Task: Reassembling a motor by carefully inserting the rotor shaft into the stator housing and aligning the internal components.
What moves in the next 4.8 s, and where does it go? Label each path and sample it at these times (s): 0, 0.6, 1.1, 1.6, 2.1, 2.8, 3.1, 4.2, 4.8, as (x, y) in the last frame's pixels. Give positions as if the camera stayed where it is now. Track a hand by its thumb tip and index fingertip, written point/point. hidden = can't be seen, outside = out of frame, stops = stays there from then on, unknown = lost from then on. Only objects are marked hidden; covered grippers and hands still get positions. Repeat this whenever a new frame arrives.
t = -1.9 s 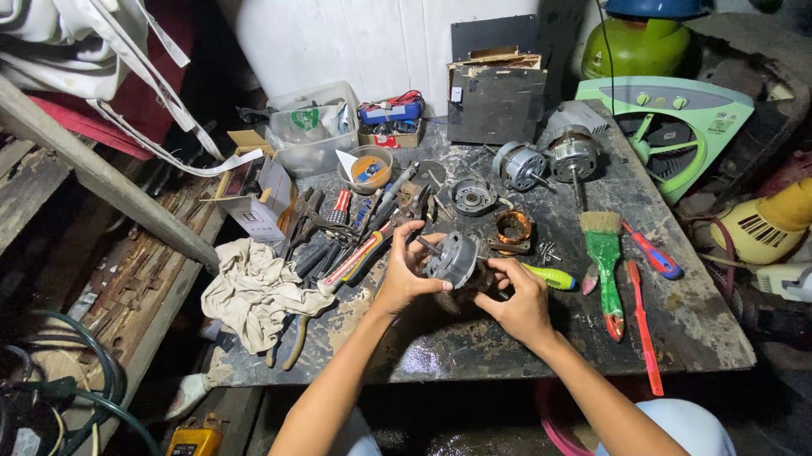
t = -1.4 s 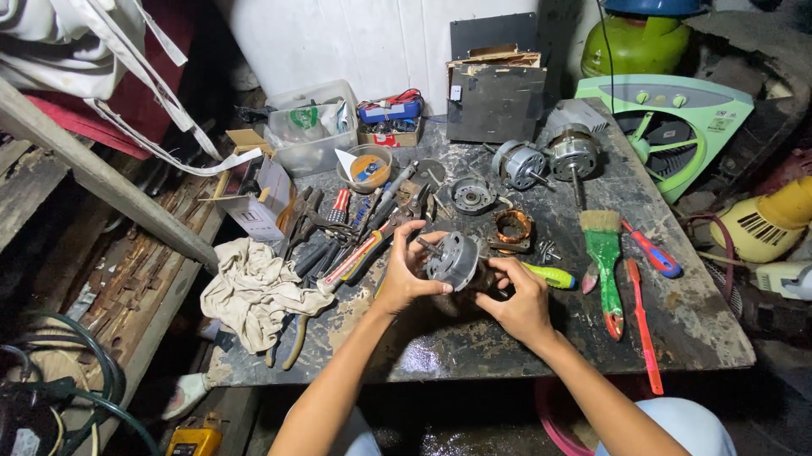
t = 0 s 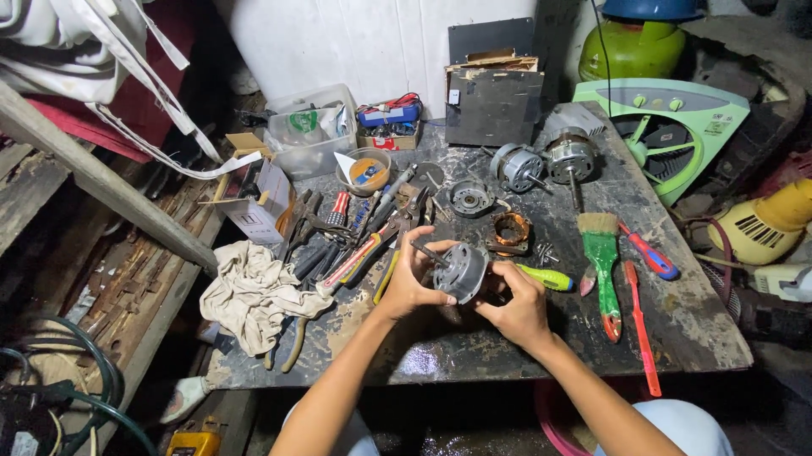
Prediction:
grey metal motor end housing: (463, 272) (458, 270) (456, 270) (453, 267) (465, 277) (436, 243) stops
rotor with long steel shaft: (487, 284) (483, 283) (480, 283) (478, 281) (490, 291) (468, 271) (465, 268) stops
left hand: (455, 307)/(432, 228) (451, 305)/(426, 224) (448, 305)/(423, 224) (446, 302)/(419, 224) (457, 312)/(436, 232) (432, 247)/(417, 238) (431, 240)/(417, 241) (426, 242)/(410, 239) (428, 242)/(410, 238)
right hand: (472, 296)/(485, 274) (476, 297)/(485, 270) (473, 295)/(484, 270) (473, 295)/(485, 269) (474, 299)/(482, 273) (485, 275)/(485, 263) (489, 274)/(479, 292) (489, 278)/(482, 298) (483, 285)/(484, 286)

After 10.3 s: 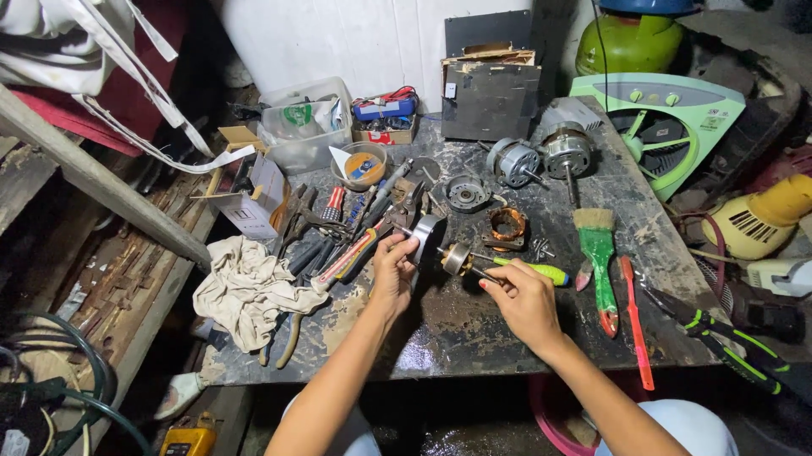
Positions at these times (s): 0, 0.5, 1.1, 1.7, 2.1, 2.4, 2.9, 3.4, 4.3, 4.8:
grey metal motor end housing: (428, 234) (428, 236) (427, 236) (427, 235) (427, 240) (431, 247) (434, 241) (432, 238) (433, 239) (442, 246)
left hand: (418, 237)/(402, 235) (422, 236)/(404, 234) (421, 236)/(405, 234) (417, 236)/(402, 233) (418, 230)/(414, 243) (417, 229)/(424, 247) (414, 232)/(411, 241) (415, 233)/(407, 231) stops
right hand: (484, 284)/(485, 274) (488, 272)/(481, 290) (485, 282)/(484, 281) (484, 276)/(480, 291) (486, 280)/(485, 277) (490, 284)/(489, 284) (494, 279)/(493, 277) (496, 278)/(493, 276) (494, 278)/(492, 273) (490, 281)/(480, 280)

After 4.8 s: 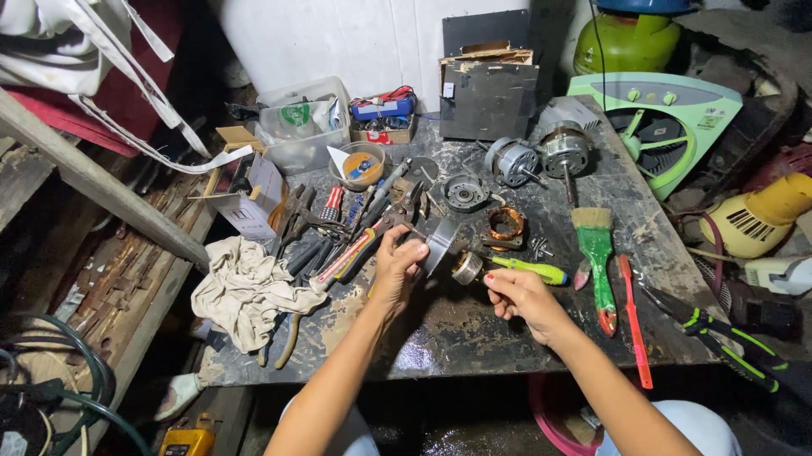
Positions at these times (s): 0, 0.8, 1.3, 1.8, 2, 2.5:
grey metal motor end housing: (440, 246) (465, 265) (471, 269) (469, 270) (458, 265) (446, 258)
rotor with long steel shaft: (467, 267) (486, 275) (493, 276) (484, 279) (470, 272) (456, 269)
left hand: (425, 246)/(408, 227) (458, 292)/(431, 227) (464, 296)/(437, 232) (460, 282)/(435, 236) (450, 265)/(427, 238) (436, 250)/(431, 255)
right hand: (488, 280)/(478, 279) (478, 286)/(478, 251) (482, 282)/(479, 248) (480, 278)/(472, 273) (480, 278)/(472, 273) (474, 294)/(469, 283)

